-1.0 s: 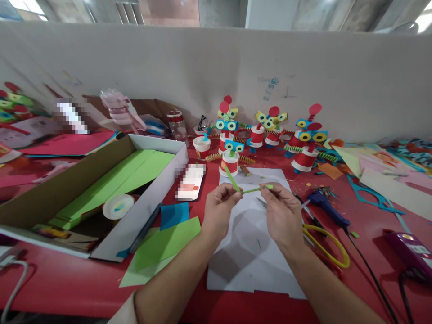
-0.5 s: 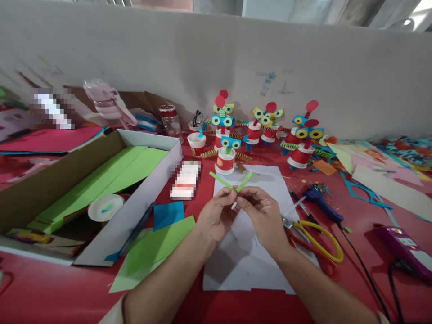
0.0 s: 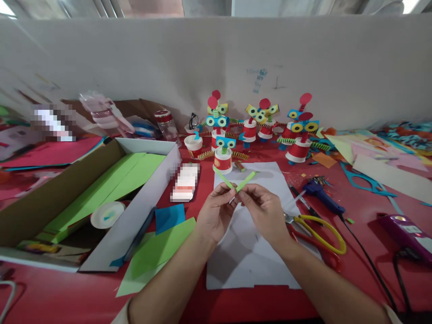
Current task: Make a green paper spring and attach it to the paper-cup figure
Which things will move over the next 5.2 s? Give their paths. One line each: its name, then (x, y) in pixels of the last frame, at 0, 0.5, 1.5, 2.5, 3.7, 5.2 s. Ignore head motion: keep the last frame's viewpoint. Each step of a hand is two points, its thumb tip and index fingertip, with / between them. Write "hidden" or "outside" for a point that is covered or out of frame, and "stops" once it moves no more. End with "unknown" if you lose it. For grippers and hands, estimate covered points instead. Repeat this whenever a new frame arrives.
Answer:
folded green paper strips: (236, 190) (236, 189) (238, 188) (250, 182) (240, 191) (241, 186)
left hand: (237, 190)/(231, 188) (238, 189)/(230, 189) (240, 190)/(232, 188) (208, 174)/(204, 177) (243, 192)/(240, 190) (241, 190)/(237, 193)
right hand: (239, 192)/(238, 194) (240, 193)/(237, 190) (240, 191)/(240, 190) (251, 183)/(252, 183) (240, 193)/(238, 188) (242, 188)/(241, 192)

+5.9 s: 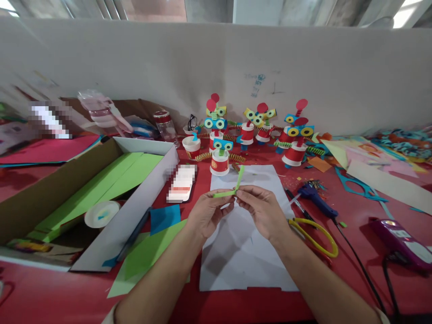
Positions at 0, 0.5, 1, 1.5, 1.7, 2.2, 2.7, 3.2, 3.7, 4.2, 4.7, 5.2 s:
folded green paper strips: (235, 191) (234, 193) (234, 190) (232, 192) (229, 190) (233, 192) (235, 189) (234, 190) (230, 186) (225, 200) (234, 190) (235, 192)
left hand: (235, 194)/(231, 193) (237, 194)/(233, 194) (236, 193)/(232, 193) (233, 193)/(227, 193) (232, 191)/(224, 196) (233, 194)/(228, 195) (235, 192)/(232, 196) (236, 192)/(232, 191) (233, 192)/(231, 180) (225, 186)/(219, 189) (235, 198)/(229, 191) (236, 195)/(230, 192)
right hand: (237, 192)/(236, 191) (235, 196)/(231, 193) (236, 194)/(234, 192) (234, 196)/(234, 195) (230, 200)/(231, 190) (233, 196)/(233, 196) (237, 193)/(232, 189) (237, 191)/(235, 188) (232, 194)/(230, 193) (228, 203)/(225, 202) (239, 190)/(237, 190) (236, 194)/(235, 191)

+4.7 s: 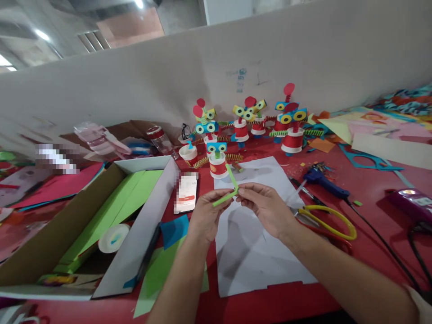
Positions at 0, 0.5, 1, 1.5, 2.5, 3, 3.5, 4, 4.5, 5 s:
left hand: (237, 198)/(231, 193) (238, 195)/(232, 193) (235, 192)/(230, 191) (238, 192)/(236, 187) (235, 190)/(235, 192) (241, 193)/(241, 193) (233, 189)/(230, 189) (237, 194)/(229, 192) stops
right hand: (239, 190)/(238, 190) (237, 195)/(236, 192) (236, 198)/(233, 191) (238, 191)/(235, 190) (240, 187)/(236, 188) (244, 182)/(241, 189) (235, 198)/(232, 188) (238, 196)/(237, 192) (236, 195)/(234, 189) (238, 192)/(237, 190)

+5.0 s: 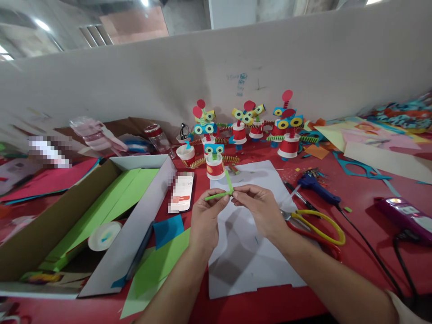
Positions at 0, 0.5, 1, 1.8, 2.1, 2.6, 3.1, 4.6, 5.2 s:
folded green paper strips: (229, 192) (229, 194) (231, 194) (231, 190) (231, 191) (229, 194) (220, 190) (229, 188) (229, 191)
left hand: (231, 197)/(222, 193) (230, 197)/(222, 197) (232, 196)/(226, 195) (230, 193)/(224, 191) (232, 194)/(228, 190) (233, 197)/(226, 196) (224, 190)/(218, 191) (229, 193)/(224, 188) (230, 195)/(223, 190)
right hand: (233, 194)/(232, 192) (232, 195)/(231, 194) (232, 199)/(229, 194) (233, 193)/(231, 193) (234, 194)/(231, 193) (232, 194)/(230, 199) (228, 203)/(227, 193) (231, 196)/(228, 192) (229, 198)/(229, 192)

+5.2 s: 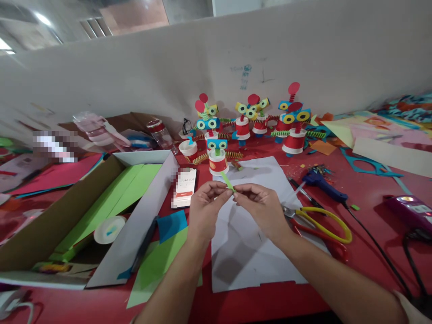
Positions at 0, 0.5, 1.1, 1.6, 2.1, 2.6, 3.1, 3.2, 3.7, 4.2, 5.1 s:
left hand: (233, 192)/(226, 187) (229, 188)/(226, 185) (235, 194)/(224, 188) (231, 194)/(223, 187) (231, 191)/(223, 188) (238, 196)/(234, 192) (232, 191)/(224, 190) (232, 191)/(224, 189) (232, 194)/(223, 193) (233, 195)/(223, 190) (236, 194)/(230, 192)
right hand: (233, 195)/(232, 189) (239, 188)/(240, 188) (233, 195)/(233, 190) (234, 199)/(228, 196) (233, 191)/(233, 194) (236, 198)/(236, 202) (230, 198)/(231, 189) (230, 196)/(231, 190) (232, 196)/(230, 190) (232, 197)/(231, 192) (234, 199)/(233, 191)

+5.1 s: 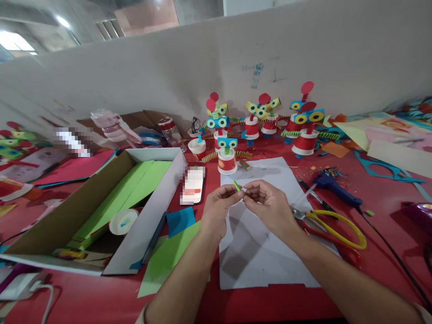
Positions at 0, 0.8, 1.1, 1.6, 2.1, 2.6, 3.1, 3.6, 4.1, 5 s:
left hand: (246, 193)/(240, 191) (244, 192)/(239, 190) (245, 192)/(239, 190) (245, 191)/(240, 188) (245, 189)/(241, 186) (238, 187)/(232, 189) (249, 193)/(245, 193) stops
right hand: (244, 198)/(243, 190) (247, 190)/(247, 188) (245, 191)/(245, 188) (244, 194)/(242, 187) (246, 190)/(243, 188) (249, 190)/(248, 189) (243, 193)/(240, 190) (243, 193)/(241, 190) (245, 189)/(243, 187) (245, 190)/(246, 189)

